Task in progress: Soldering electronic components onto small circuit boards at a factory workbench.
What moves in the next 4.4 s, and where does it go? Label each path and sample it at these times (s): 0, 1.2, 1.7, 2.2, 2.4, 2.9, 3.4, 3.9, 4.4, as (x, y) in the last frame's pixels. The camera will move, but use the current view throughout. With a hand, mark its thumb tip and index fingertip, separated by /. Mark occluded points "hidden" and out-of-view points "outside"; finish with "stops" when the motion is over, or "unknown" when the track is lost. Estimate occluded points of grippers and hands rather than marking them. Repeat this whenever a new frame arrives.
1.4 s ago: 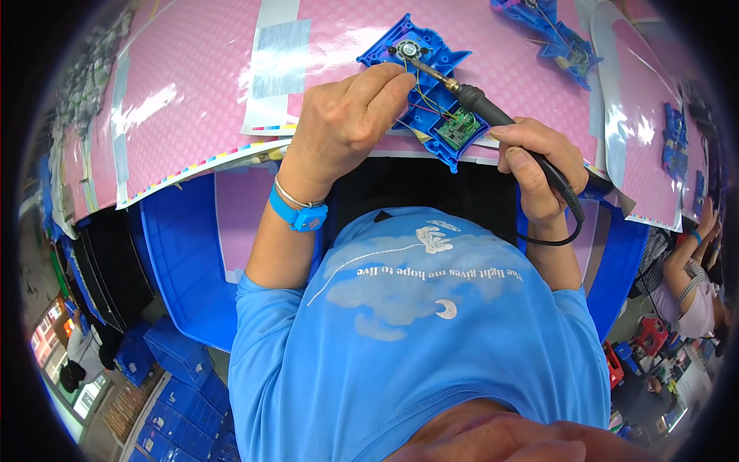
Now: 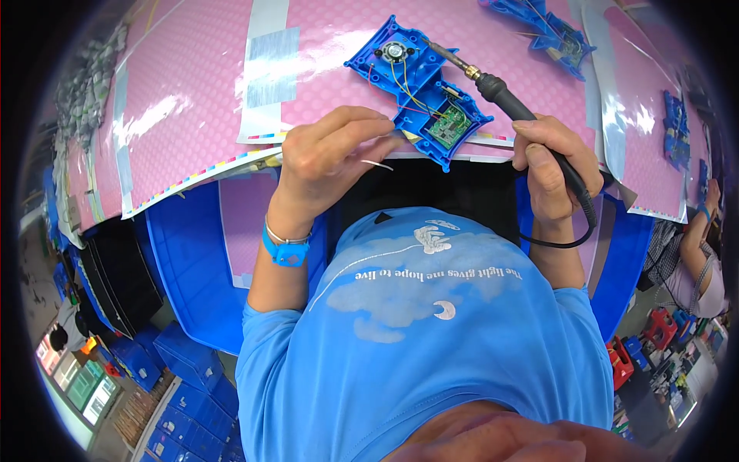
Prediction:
black soldering iron: (510, 104) (636, 125) (558, 102) (506, 99) (518, 98) (516, 111) (493, 137) (485, 135) (494, 126)
blue toy housing with circuit board: (420, 92) (189, 84) stops
blue toy housing with circuit board: (545, 28) (538, 21) (460, 77) (433, 98) (435, 96) (425, 101) stops
thin silver solder wire: (376, 164) hidden hidden (367, 172) (359, 173) (371, 124) (385, 73) (386, 74) (372, 74)
left hand: (386, 137)/(390, 120) (529, 69)/(556, 55) (435, 106)/(460, 86) (397, 93)/(401, 70) (405, 87)/(405, 75) (340, 103)/(347, 69) (381, 81)/(376, 52) (380, 82)/(377, 54) (368, 80)/(363, 55)
right hand: (531, 150)/(519, 124) (638, 162)/(637, 134) (533, 134)/(543, 106) (479, 125)/(482, 105) (485, 122)/(493, 103) (509, 151)/(504, 128) (504, 179)/(495, 152) (498, 172)/(486, 148) (512, 174)/(500, 144)

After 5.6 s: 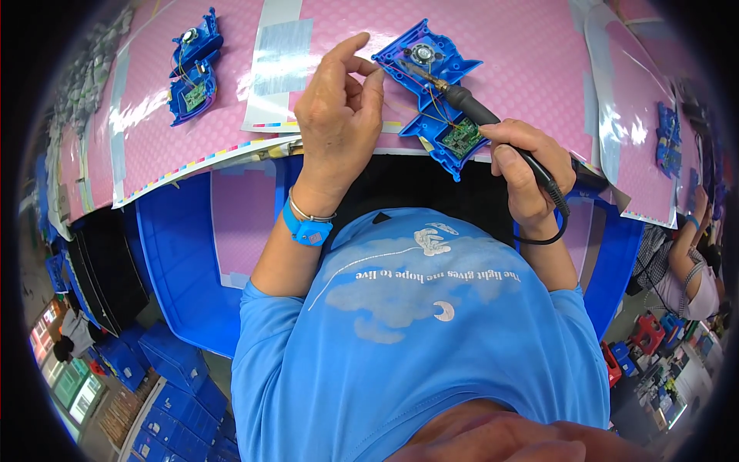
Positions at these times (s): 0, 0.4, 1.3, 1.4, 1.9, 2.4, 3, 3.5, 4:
black soldering iron: (485, 118) (508, 116) (483, 116) (486, 117) (488, 116) (491, 117) (504, 121) (502, 120) (512, 121)
thin silver solder wire: (386, 66) (390, 79) (399, 106) (399, 107) (397, 106) (389, 109) (400, 112) (409, 115) (409, 112)
left hand: (375, 79)/(366, 42) (387, 93)/(404, 76) (388, 96)/(394, 83) (386, 97)/(393, 83) (384, 96)/(392, 83) (387, 102)/(394, 86) (409, 104)/(415, 96) (407, 99)/(415, 81) (404, 97)/(412, 82)
right hand: (504, 152)/(488, 126) (526, 158)/(514, 132) (503, 150)/(487, 122) (506, 151)/(490, 127) (509, 153)/(493, 131) (514, 156)/(498, 134) (528, 163)/(514, 140) (524, 159)/(507, 135) (530, 164)/(518, 139)

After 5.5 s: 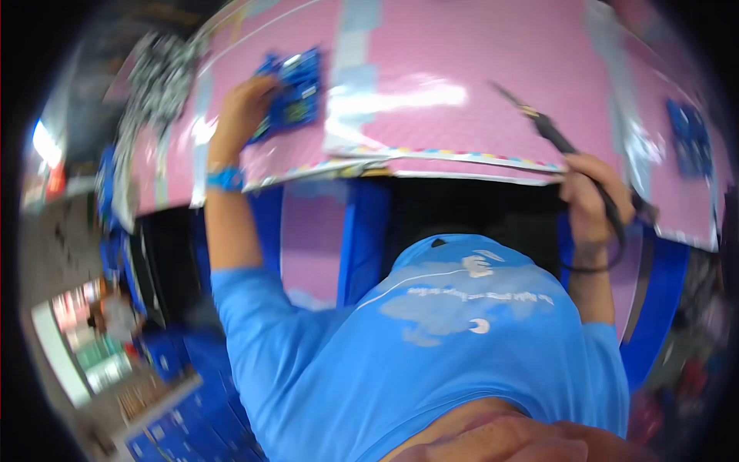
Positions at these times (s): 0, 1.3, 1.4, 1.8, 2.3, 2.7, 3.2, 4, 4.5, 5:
black soldering iron: (560, 141) (465, 119) (469, 119) (463, 119) (521, 121) (548, 110) (524, 130) (504, 144) (501, 143) (511, 141)
blue toy housing with circuit board: (681, 139) (652, 125) (628, 111) (493, 97) (467, 93) (469, 104) (463, 122) stops
blue toy housing with circuit board: (694, 141) (670, 132) (654, 119) (542, 86) (513, 76) (523, 75) stops
blue toy housing with circuit board: hidden (686, 136) (674, 126) (575, 69) (558, 69) (562, 65) stops
thin silver solder wire: hidden hidden hidden (436, 142) (440, 141) (443, 141) (409, 127) (425, 105) (426, 105) (420, 103)
left hand: (263, 98)/(277, 86) (465, 158)/(455, 137) (470, 160)/(461, 137) (464, 171)/(456, 146) (472, 184)/(476, 148) (435, 126)/(454, 113) (406, 141)/(414, 119) (417, 113)/(411, 87) (417, 113)/(413, 89) (414, 110)/(407, 86)
right hand: (576, 179)/(566, 156) (676, 120)/(682, 115) (665, 112)/(672, 110) (559, 74)/(568, 54) (504, 159)/(502, 136) (536, 134)/(539, 124) (508, 156)/(515, 141) (518, 179)/(507, 160) (514, 172)/(502, 155) (525, 176)/(513, 154)

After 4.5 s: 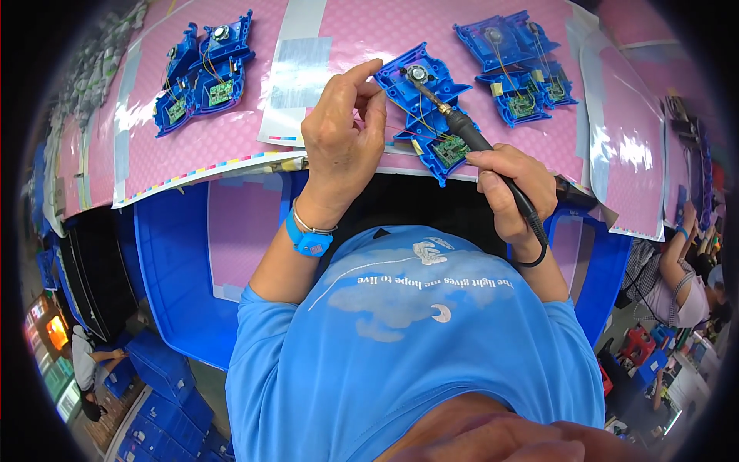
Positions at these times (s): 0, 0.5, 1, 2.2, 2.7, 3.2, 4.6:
black soldering iron: (476, 141) (488, 141) (466, 130) (468, 134) (467, 131) (464, 128) (485, 139)
thin silver solder wire: (389, 87) (383, 85) (375, 83) hidden (386, 132) (385, 130) hidden
left hand: (376, 95)/(378, 67) (373, 91)/(371, 63) (366, 93)/(365, 64) (379, 123)/(385, 113) (383, 106)/(384, 100) (384, 105)/(385, 99) (389, 117)/(405, 101)
right hand: (487, 174)/(476, 154) (499, 180)/(488, 155) (483, 160)/(470, 141) (480, 163)/(469, 146) (481, 160)/(470, 144) (479, 160)/(469, 144) (502, 173)/(488, 151)

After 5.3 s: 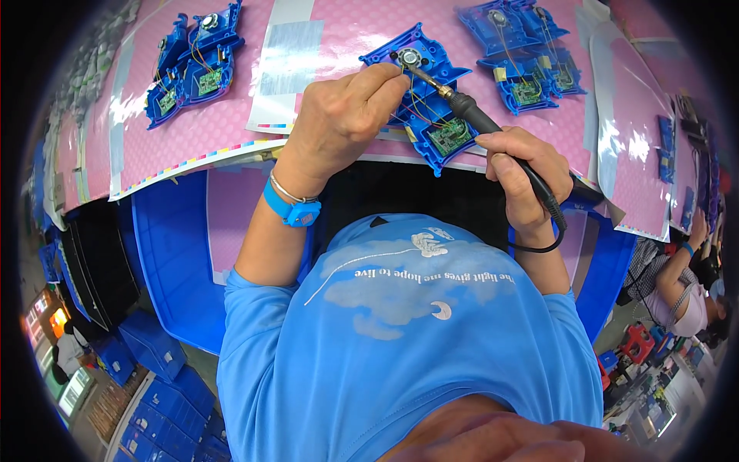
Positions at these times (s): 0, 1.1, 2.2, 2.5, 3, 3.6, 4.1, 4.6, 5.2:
black soldering iron: (485, 125) (496, 124) (541, 126) (550, 141) (572, 123) (523, 115) (513, 114) (521, 125) (498, 141)
blue toy housing with circuit board: (425, 99) (425, 99) (433, 87) (286, 41) (203, 60) stops
blue toy housing with circuit board: (510, 57) (510, 57) (510, 57) (510, 57) (510, 57) (449, 102) (431, 106) stops
thin silver solder wire: (395, 117) (396, 117) hidden hidden hidden hidden (388, 76) stops
left hand: (392, 93)/(402, 80) (392, 93)/(400, 81) (383, 101)/(405, 84) (247, 51)/(262, 38) (371, 101)/(410, 86) (423, 131)/(443, 109) (378, 94)/(383, 62) (392, 115)/(400, 107) (380, 81)/(372, 56)
right hand: (497, 158)/(484, 134) (504, 165)/(496, 145) (552, 168)/(544, 141) (561, 180)/(551, 151) (573, 158)/(567, 131) (504, 141)/(510, 120) (494, 144)/(496, 128) (513, 163)/(510, 142) (509, 185)/(498, 156)

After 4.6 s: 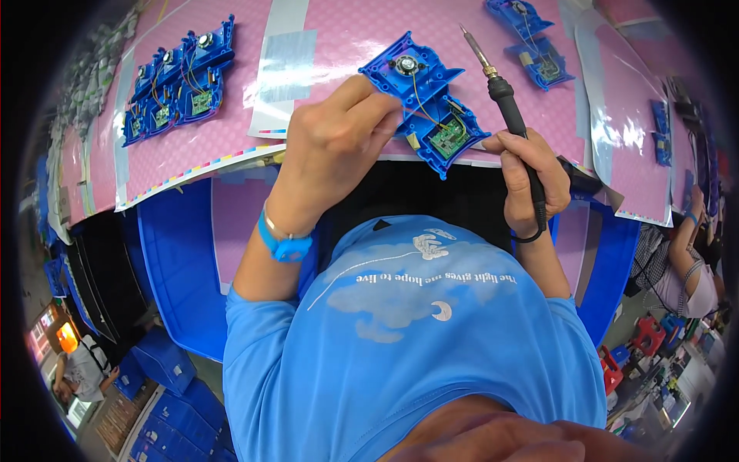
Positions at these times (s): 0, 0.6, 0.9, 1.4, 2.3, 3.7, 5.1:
black soldering iron: (512, 115) (490, 132) (485, 135) (478, 133) (465, 125) stops
thin silver solder wire: (381, 77) (380, 77) (381, 80) (383, 80) (366, 81) (389, 113) (385, 115)
left hand: (387, 116)/(394, 107) (374, 84)/(365, 61) (375, 87)/(366, 63) (375, 88)/(367, 63) (359, 88)/(348, 58) (375, 106)/(378, 95) (375, 109)/(376, 98)
right hand: (507, 154)/(501, 133) (503, 174)/(491, 147) (499, 174)/(489, 148) (492, 168)/(479, 143) (482, 156)/(468, 133) stops

